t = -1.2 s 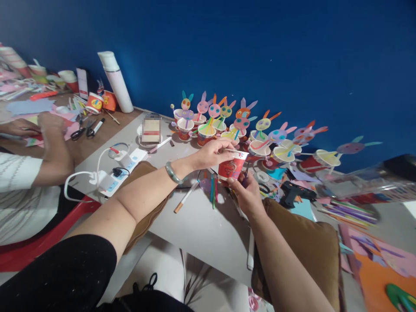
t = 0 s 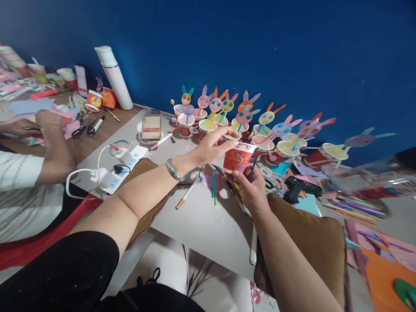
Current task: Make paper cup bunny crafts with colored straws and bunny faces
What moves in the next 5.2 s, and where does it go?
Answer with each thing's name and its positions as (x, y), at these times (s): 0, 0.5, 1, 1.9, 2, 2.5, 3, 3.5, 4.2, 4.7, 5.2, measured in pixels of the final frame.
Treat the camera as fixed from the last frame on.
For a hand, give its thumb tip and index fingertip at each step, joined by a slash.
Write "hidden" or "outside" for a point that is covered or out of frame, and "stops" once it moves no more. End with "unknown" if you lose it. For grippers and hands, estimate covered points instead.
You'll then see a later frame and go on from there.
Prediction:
left hand: (237, 141)/(239, 139) (236, 147)/(239, 142) (236, 150)/(234, 151) (238, 155)/(236, 157) (238, 155)/(236, 157) (238, 155)/(233, 158) (239, 157)/(235, 158) (239, 155)/(237, 157) (237, 154)/(239, 156) (235, 155)/(236, 154) (235, 155)/(233, 156)
right hand: (233, 170)/(244, 174) (234, 170)/(243, 172) (230, 173)/(237, 170) (228, 175)/(234, 170) (227, 174)/(233, 170) (227, 175)/(233, 171) (227, 174)/(231, 171) (228, 174)/(233, 171) stops

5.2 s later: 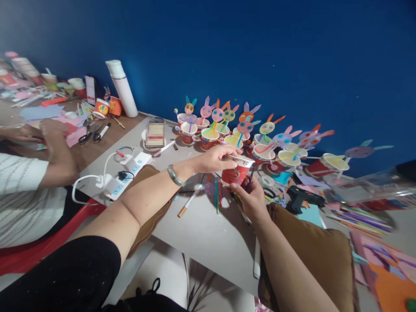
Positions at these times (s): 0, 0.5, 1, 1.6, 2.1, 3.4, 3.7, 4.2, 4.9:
red paper cup: (237, 171) (237, 170) (238, 169) (242, 172) (251, 166) (257, 166) (255, 168) (258, 168) (255, 173)
small dark scissors: (250, 179) (251, 179) (254, 178) (256, 179) (261, 177) (266, 177) (267, 178) (267, 179) (264, 183)
left hand: (237, 165)/(235, 165) (237, 165)/(236, 164) (236, 160)/(237, 160) (239, 162)/(242, 162) (238, 152)/(239, 148) (238, 162)/(255, 157) (237, 163)/(256, 159) (238, 165)/(257, 159) (259, 182)/(248, 158)
right hand: (230, 183)/(237, 179) (231, 183)/(238, 179) (244, 179)/(244, 181) (244, 183)/(244, 176) (254, 176)/(251, 171) (258, 176)/(255, 168) (260, 177)/(254, 167) (252, 177)/(257, 171) (232, 183)/(261, 168)

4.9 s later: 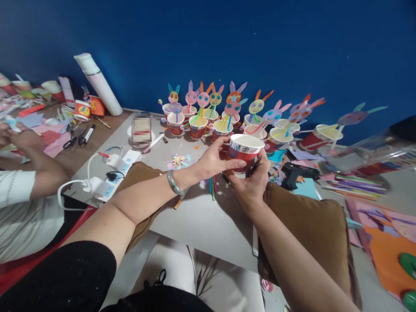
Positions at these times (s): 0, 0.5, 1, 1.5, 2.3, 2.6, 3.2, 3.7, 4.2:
red paper cup: (244, 154) (237, 151) (232, 159) (229, 157) (227, 158) (226, 158) (245, 153) stops
small dark scissors: (255, 163) (259, 167) (260, 164) (248, 163) (239, 172) (246, 170) (254, 166) (256, 159) (257, 157)
left hand: (248, 163)/(237, 140) (240, 153)/(236, 142) (231, 162)/(231, 151) (228, 163)/(232, 147) (224, 153)/(232, 143) (227, 141)/(233, 144) (244, 159)/(239, 138) (245, 159)/(238, 141) (242, 159)/(242, 143)
right hand: (223, 168)/(251, 149) (241, 160)/(250, 159) (241, 160)/(243, 153) (233, 164)/(240, 167) (228, 172)/(231, 169) (232, 166)/(239, 167) (253, 154)/(258, 159) (254, 155)/(249, 162) (256, 155)/(252, 161)

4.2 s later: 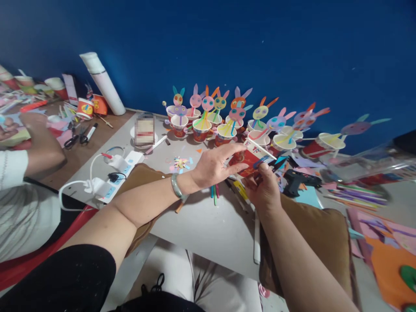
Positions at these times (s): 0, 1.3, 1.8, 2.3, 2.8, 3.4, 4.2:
red paper cup: (252, 159) (249, 159) (242, 158) (240, 159) (239, 162) (239, 164) (237, 165)
small dark scissors: (261, 165) (272, 172) (266, 171) (265, 171) (263, 170) stops
left hand: (247, 166)/(246, 150) (244, 169)/(239, 149) (243, 167)/(239, 146) (236, 169)/(240, 148) (236, 171)/(239, 152) (235, 174)/(238, 157) (234, 175)/(236, 158)
right hand: (260, 162)/(256, 168) (250, 166)/(260, 159) (239, 167)/(256, 162) (240, 168)/(257, 160) (239, 169)/(259, 159) (237, 169)/(257, 157) (236, 170)/(255, 156)

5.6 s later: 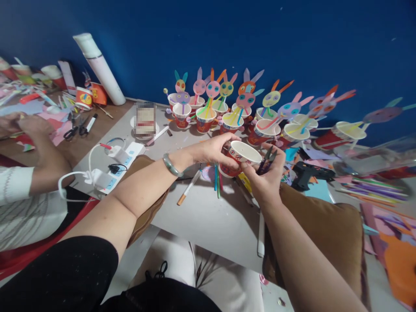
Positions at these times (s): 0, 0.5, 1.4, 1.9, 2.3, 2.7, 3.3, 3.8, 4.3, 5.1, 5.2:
red paper cup: (240, 157) (239, 158) (236, 158) (230, 147) stops
small dark scissors: (266, 161) (264, 160) (262, 159) (242, 157) stops
left hand: (238, 167)/(243, 144) (231, 162)/(238, 157) (234, 160)/(235, 158) (231, 146)/(228, 145) (231, 147)/(230, 146) (232, 147)/(231, 147) (232, 146)/(230, 148) (230, 148)/(233, 149) (231, 148)/(236, 150) stops
right hand: (239, 161)/(259, 146) (238, 161)/(258, 146) (237, 159)/(259, 147) (244, 157)/(241, 163) (240, 157)/(239, 165) (240, 156)/(241, 165) stops

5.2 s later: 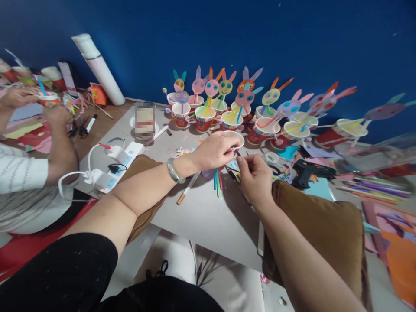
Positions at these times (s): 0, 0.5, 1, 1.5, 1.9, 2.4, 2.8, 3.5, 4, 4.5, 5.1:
red paper cup: (231, 145) (231, 145) (231, 144) (241, 133) (235, 137) (235, 136) (233, 137) stops
small dark scissors: (238, 154) (238, 155) (238, 156) (249, 154) (245, 154) (244, 151) (243, 156) (242, 157) (241, 154) (242, 157) (240, 153)
left hand: (229, 150)/(236, 151) (230, 151)/(237, 153) (230, 151)/(238, 151) (236, 148)/(246, 106) (234, 153)/(241, 117) (230, 151)/(238, 120) (229, 150)/(236, 120) stops
right hand: (237, 156)/(242, 166) (237, 157)/(241, 165) (236, 157)/(241, 166) (248, 151)/(249, 163) (241, 157)/(246, 162) (242, 152)/(242, 163) (238, 157)/(242, 161) (239, 161)/(239, 155) (238, 156)/(238, 160) stops

